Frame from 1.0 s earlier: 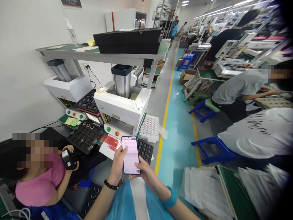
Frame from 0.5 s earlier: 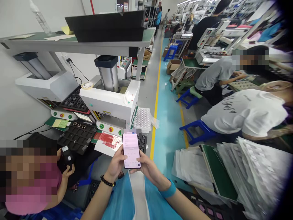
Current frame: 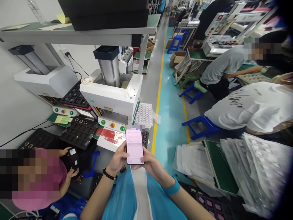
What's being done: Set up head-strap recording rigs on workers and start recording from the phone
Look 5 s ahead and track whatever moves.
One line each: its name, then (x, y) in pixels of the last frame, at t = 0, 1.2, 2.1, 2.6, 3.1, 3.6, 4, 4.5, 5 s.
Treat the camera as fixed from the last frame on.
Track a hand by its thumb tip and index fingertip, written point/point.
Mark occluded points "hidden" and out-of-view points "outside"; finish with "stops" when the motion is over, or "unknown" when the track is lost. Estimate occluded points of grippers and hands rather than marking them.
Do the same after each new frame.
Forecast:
smartphone with lit screen: (135, 147) (134, 145) (132, 145) (131, 143) (130, 145) (120, 149) (118, 149) (123, 147) (123, 147)
left hand: (129, 155)/(133, 139) (134, 153)/(131, 137) (131, 157)/(129, 137) (128, 154)/(126, 136) (126, 154)/(127, 136) (112, 148)/(118, 140) (109, 148)/(115, 142) (115, 146)/(121, 141) (119, 147)/(121, 139)
right hand: (141, 159)/(133, 144) (140, 159)/(133, 143) (134, 158)/(130, 144) (137, 152)/(129, 142) (135, 147)/(127, 142) (126, 153)/(120, 146) (121, 150)/(115, 153) (126, 147)/(120, 150) (126, 149)/(120, 148)

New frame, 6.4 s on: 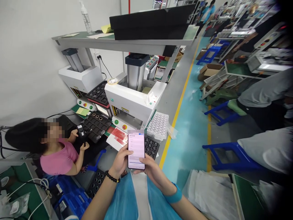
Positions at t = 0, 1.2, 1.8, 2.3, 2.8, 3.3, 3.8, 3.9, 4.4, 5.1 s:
left hand: (133, 152)/(136, 143) (130, 155)/(133, 141) (134, 157)/(136, 142) (134, 143)/(137, 144) (134, 145)/(137, 143) (134, 145)/(138, 142) (131, 151)/(136, 142) (131, 153)/(136, 143) (134, 150)/(136, 142) (131, 150)/(135, 141)
right hand: (139, 158)/(133, 151) (141, 166)/(132, 153) (139, 159)/(133, 154) (140, 163)/(134, 154) (142, 161)/(135, 152) (142, 159)/(135, 151) stops

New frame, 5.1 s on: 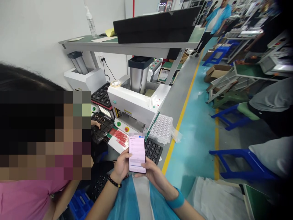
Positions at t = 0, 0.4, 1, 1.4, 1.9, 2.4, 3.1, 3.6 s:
left hand: (132, 155)/(136, 146) (131, 149)/(135, 146) (130, 154)/(135, 145) (134, 159)/(137, 148) (136, 156)/(138, 149) (136, 156)/(138, 150) (134, 155)/(137, 150) (131, 152)/(135, 148)

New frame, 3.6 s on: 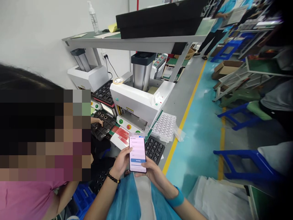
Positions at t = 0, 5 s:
smartphone with lit screen: (137, 154) (153, 146)
right hand: (141, 164)/(135, 154) (160, 149)/(149, 144)

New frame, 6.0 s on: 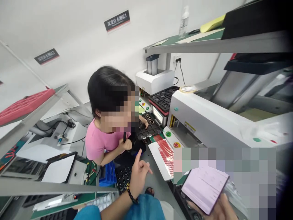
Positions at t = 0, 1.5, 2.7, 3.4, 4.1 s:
left hand: (148, 162)/(140, 151) (165, 118)/(148, 114) (153, 121)/(144, 116) (137, 126)/(139, 120) (140, 128)/(142, 122)

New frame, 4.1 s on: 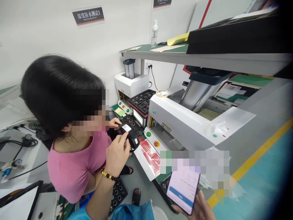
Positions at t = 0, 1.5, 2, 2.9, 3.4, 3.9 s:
smartphone with lit screen: hidden hidden hidden (185, 183) (193, 193) (197, 201)
left hand: (127, 141)/(128, 133) (132, 146)/(132, 134) (132, 146)/(131, 134) (170, 171)/(173, 166) (181, 178)/(188, 177) (186, 190)/(194, 186)

